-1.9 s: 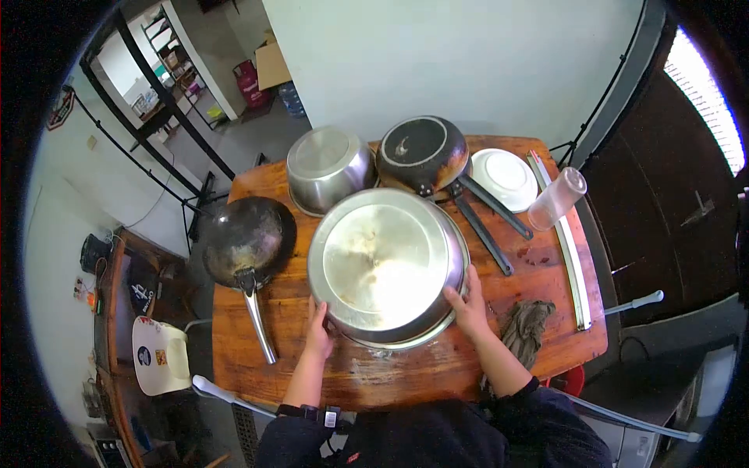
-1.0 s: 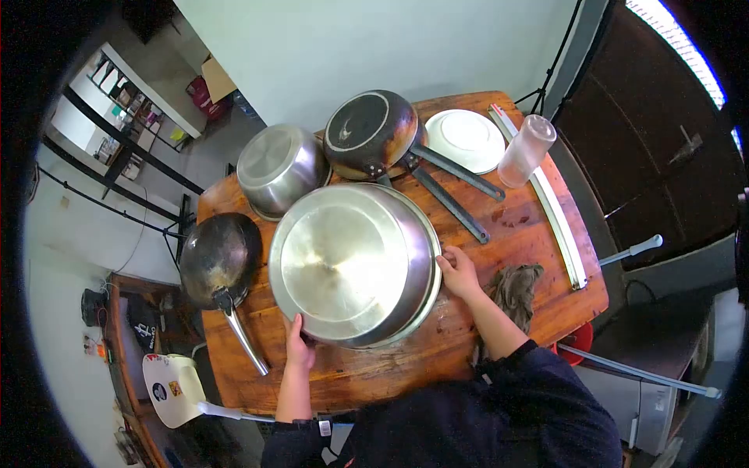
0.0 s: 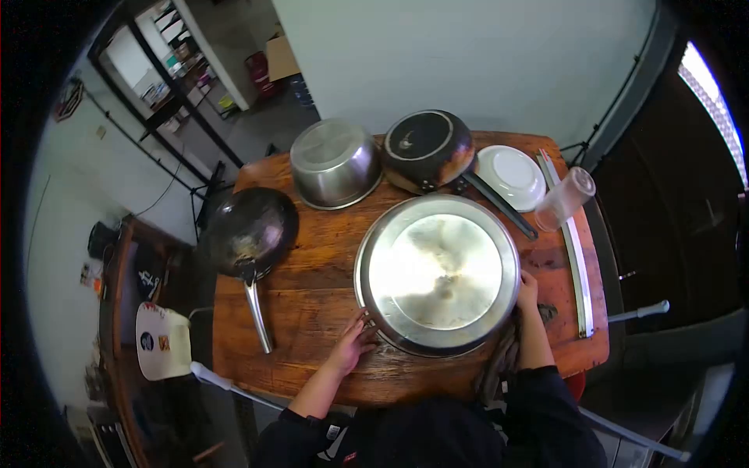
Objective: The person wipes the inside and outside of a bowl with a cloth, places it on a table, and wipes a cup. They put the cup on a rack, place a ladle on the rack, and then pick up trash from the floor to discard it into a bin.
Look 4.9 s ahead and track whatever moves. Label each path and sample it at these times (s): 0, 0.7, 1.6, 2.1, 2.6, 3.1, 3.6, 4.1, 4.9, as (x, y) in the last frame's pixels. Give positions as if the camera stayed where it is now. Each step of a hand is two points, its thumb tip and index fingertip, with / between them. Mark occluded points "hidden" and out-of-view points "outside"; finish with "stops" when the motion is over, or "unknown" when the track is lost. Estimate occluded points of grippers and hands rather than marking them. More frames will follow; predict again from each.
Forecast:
large stainless steel bowl: (438, 275) (437, 271) (333, 162) stops
left hand: (362, 322)/(366, 309) (364, 313)/(365, 304) (276, 206)/(286, 209) (275, 202)/(287, 206) (278, 205)/(296, 208) (284, 200)/(293, 207) (282, 193)/(296, 199) (282, 236)/(263, 227) (263, 287)/(228, 276)
right hand: (515, 273)/(513, 271) (520, 269)/(515, 266) (409, 128)/(413, 128) (403, 128)/(407, 126) (400, 125)/(402, 125) (397, 126)/(401, 127) (395, 129)/(401, 130) (397, 132)/(402, 132) (391, 137)/(394, 129)

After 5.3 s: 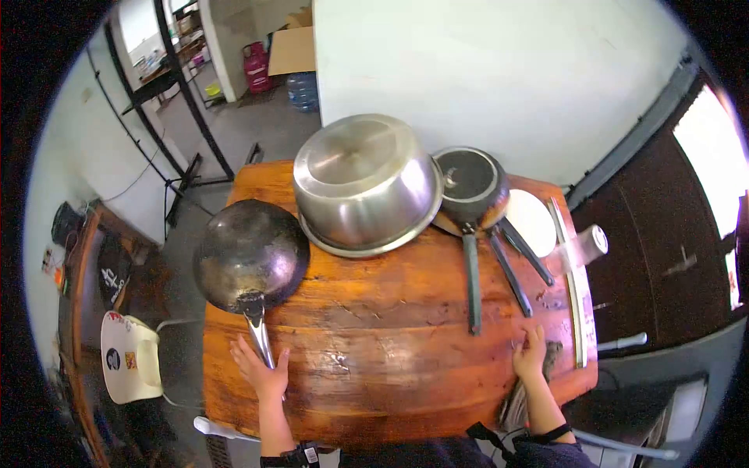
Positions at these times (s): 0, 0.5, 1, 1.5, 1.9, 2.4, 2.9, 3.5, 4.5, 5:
right hand: (525, 344)/(525, 328) (527, 405)/(535, 384) (523, 392)/(516, 377) outside outside outside outside outside outside outside

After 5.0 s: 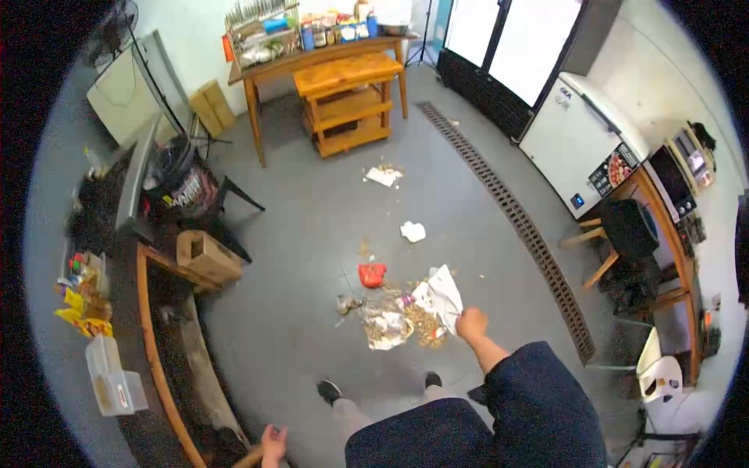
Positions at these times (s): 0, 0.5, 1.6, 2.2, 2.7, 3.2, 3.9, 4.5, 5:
large white paper towel: (442, 297) (404, 267) (176, 108) (161, 139) (185, 178) stops
left hand: (290, 433)/(276, 428) (213, 374)/(204, 363) (155, 211)/(153, 208) (153, 203)/(154, 201) (163, 207)/(165, 204) (205, 226)/(208, 218) (248, 239)/(252, 226) (266, 177)/(268, 172) (297, 175)/(299, 171)
right hand: (461, 316)/(465, 318) (419, 286)/(427, 284) (163, 96)/(167, 92) (146, 123)/(150, 123) (187, 153)/(196, 149) (337, 297)/(347, 298) (363, 400)/(367, 407) (359, 284)/(365, 293) (384, 239)/(384, 244)

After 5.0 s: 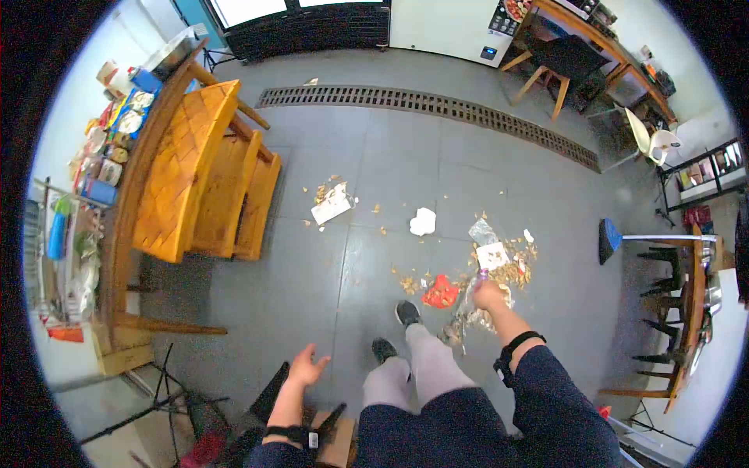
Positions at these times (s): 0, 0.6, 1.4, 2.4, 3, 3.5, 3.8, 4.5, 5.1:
small crumpled white tissue: (423, 221) (422, 221) (260, 385) outside hidden hidden hidden hidden hidden
left hand: (329, 359)/(312, 345) (291, 320)/(279, 314) outside/(258, 467) outside (303, 454)/(282, 441) (336, 414)/(320, 396) (401, 409)/(387, 388) (613, 370)/(610, 355) (638, 329)/(635, 317)
right hand: (476, 291)/(477, 293) (421, 226)/(421, 224) (263, 412)/(256, 410) (307, 443)/(297, 424) (469, 336)/(476, 322) (546, 396)/(547, 398) (551, 439)/(550, 440) (572, 460)/(569, 462) (620, 433)/(619, 435)

